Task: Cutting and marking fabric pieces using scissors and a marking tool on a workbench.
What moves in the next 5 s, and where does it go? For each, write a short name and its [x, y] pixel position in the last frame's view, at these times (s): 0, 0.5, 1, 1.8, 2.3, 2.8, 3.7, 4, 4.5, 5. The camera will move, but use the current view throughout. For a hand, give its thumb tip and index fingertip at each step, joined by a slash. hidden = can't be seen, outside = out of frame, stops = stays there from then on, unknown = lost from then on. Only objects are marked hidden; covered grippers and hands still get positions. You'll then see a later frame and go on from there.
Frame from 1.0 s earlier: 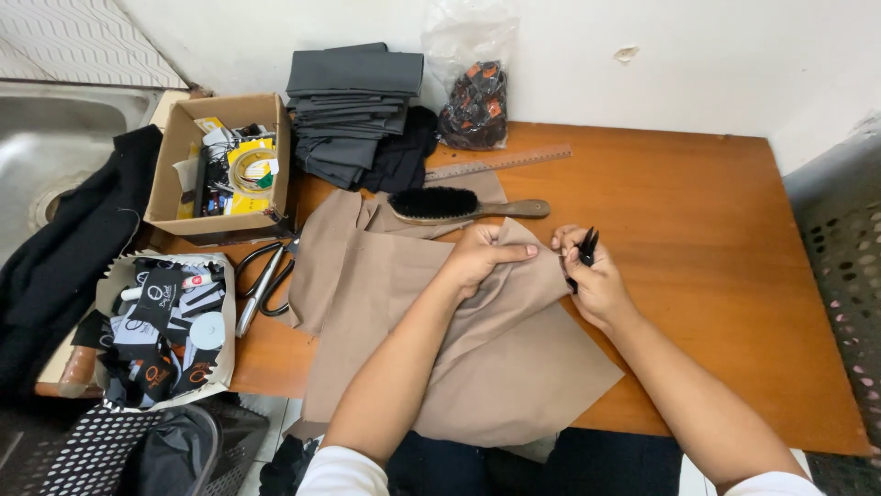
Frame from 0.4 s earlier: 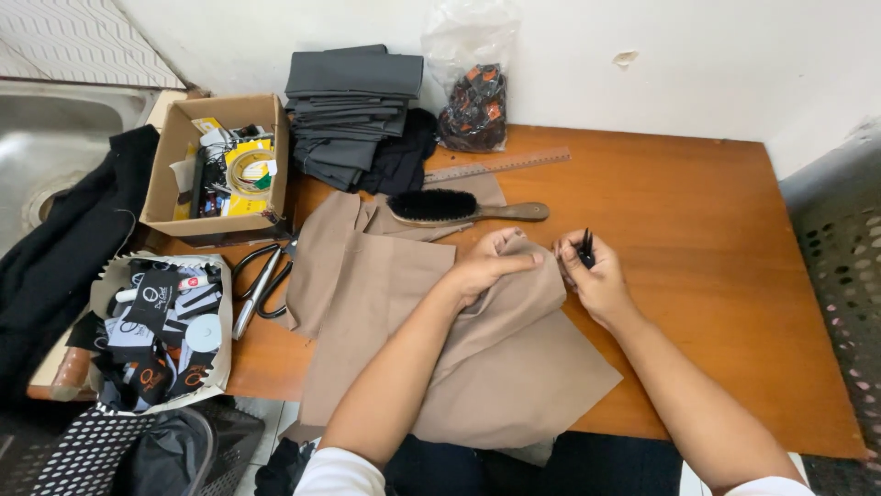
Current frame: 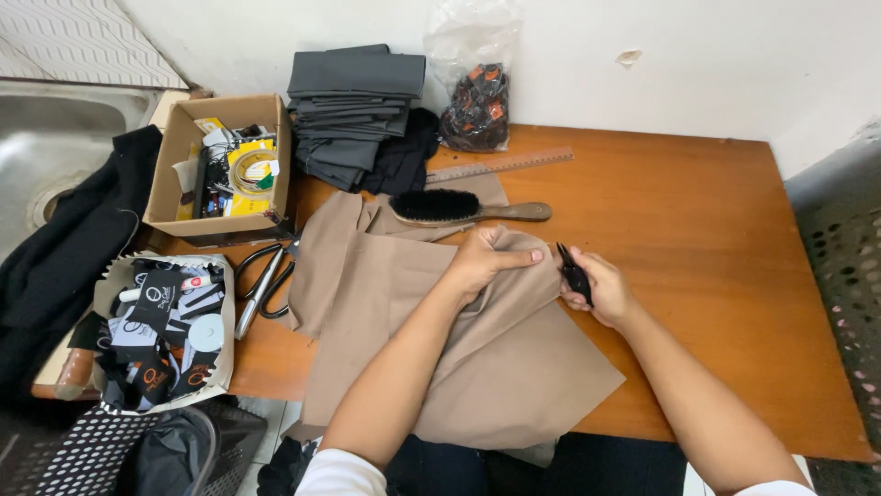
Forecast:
right hand: [579, 244]/[561, 262] [562, 254]/[545, 280] [558, 251]/[537, 279] [553, 248]/[538, 279] stops

